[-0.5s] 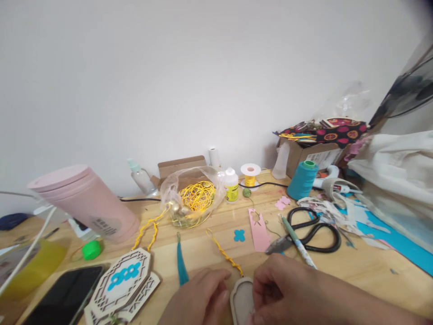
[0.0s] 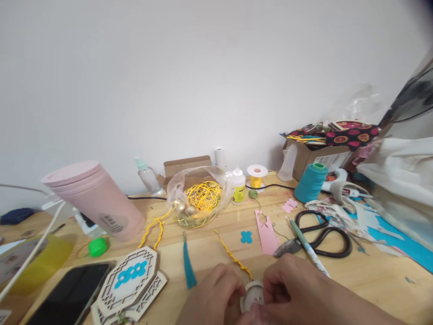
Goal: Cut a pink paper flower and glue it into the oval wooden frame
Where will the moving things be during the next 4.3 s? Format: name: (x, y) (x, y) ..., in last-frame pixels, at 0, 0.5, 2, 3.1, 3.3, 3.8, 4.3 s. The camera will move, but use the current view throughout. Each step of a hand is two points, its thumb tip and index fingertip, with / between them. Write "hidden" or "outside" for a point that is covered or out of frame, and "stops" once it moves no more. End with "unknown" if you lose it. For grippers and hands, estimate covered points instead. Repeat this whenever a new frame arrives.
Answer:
pink paper flower cutout with drawn lines: (254, 314) (259, 319) outside outside stops
oval wooden frame with yellow cord: (254, 305) (255, 308) outside (252, 320) stops
left hand: (252, 313)/(243, 306) (258, 323)/(251, 321) outside (208, 253)/(206, 257) (212, 251)/(206, 258) (201, 247)/(194, 248) (197, 255)/(188, 257)
right hand: (271, 314)/(273, 321) (271, 319)/(277, 324) outside (286, 211)/(286, 218) (284, 221)/(283, 228) (279, 242)/(281, 253) (277, 252)/(285, 270)

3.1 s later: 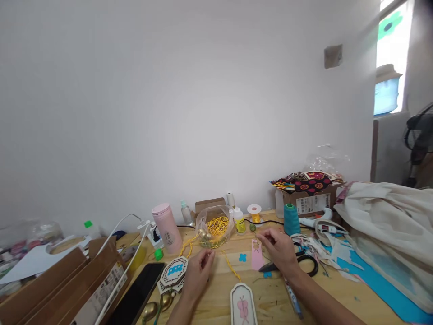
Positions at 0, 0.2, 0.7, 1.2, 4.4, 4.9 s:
left hand: (215, 252)/(216, 258) (219, 255)/(216, 262) (215, 257)/(211, 258) (212, 261)/(208, 263) unknown
right hand: (257, 233)/(260, 238) (255, 238)/(258, 244) (250, 249)/(255, 259) (249, 254)/(256, 268) unknown

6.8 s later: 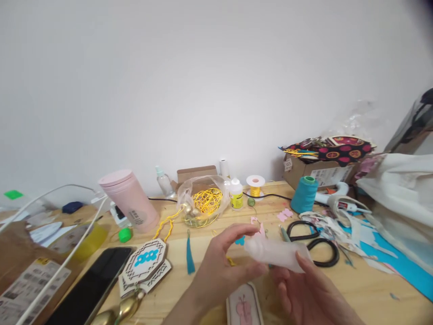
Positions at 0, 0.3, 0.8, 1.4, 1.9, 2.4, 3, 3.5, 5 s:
translucent white squeeze bottle: (277, 253) (286, 223) (269, 236) (286, 233) (275, 206) (272, 194) (280, 173) (282, 177) (289, 178)
glue bottle with yellow label: (236, 193) (236, 193) (236, 193) (236, 193) (236, 193) (236, 193) (236, 193) (236, 193) (252, 255)
left hand: (268, 265)/(260, 230) (253, 261)/(246, 227) (257, 254)/(246, 234) (244, 240)/(243, 233) (246, 247)/(249, 238) (245, 244)/(248, 234) (245, 245)/(249, 237) (242, 242)/(245, 233) (241, 249)/(244, 226)
right hand: (291, 249)/(278, 245) (297, 222)/(286, 225) (282, 234)/(274, 231) (284, 209)/(272, 219) (276, 199)/(272, 200) (267, 201)/(275, 191) (280, 165)/(281, 162) (279, 166)/(279, 161) (249, 268)/(231, 243)

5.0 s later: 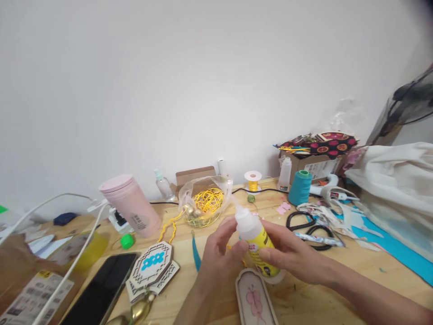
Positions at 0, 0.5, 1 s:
glue bottle with yellow label: (258, 246) (244, 231) (258, 232)
left hand: (249, 240)/(249, 219) (240, 232)/(230, 213) (246, 236)/(240, 219)
right hand: (258, 255)/(240, 235) (272, 254)/(257, 223) (275, 242)/(267, 227)

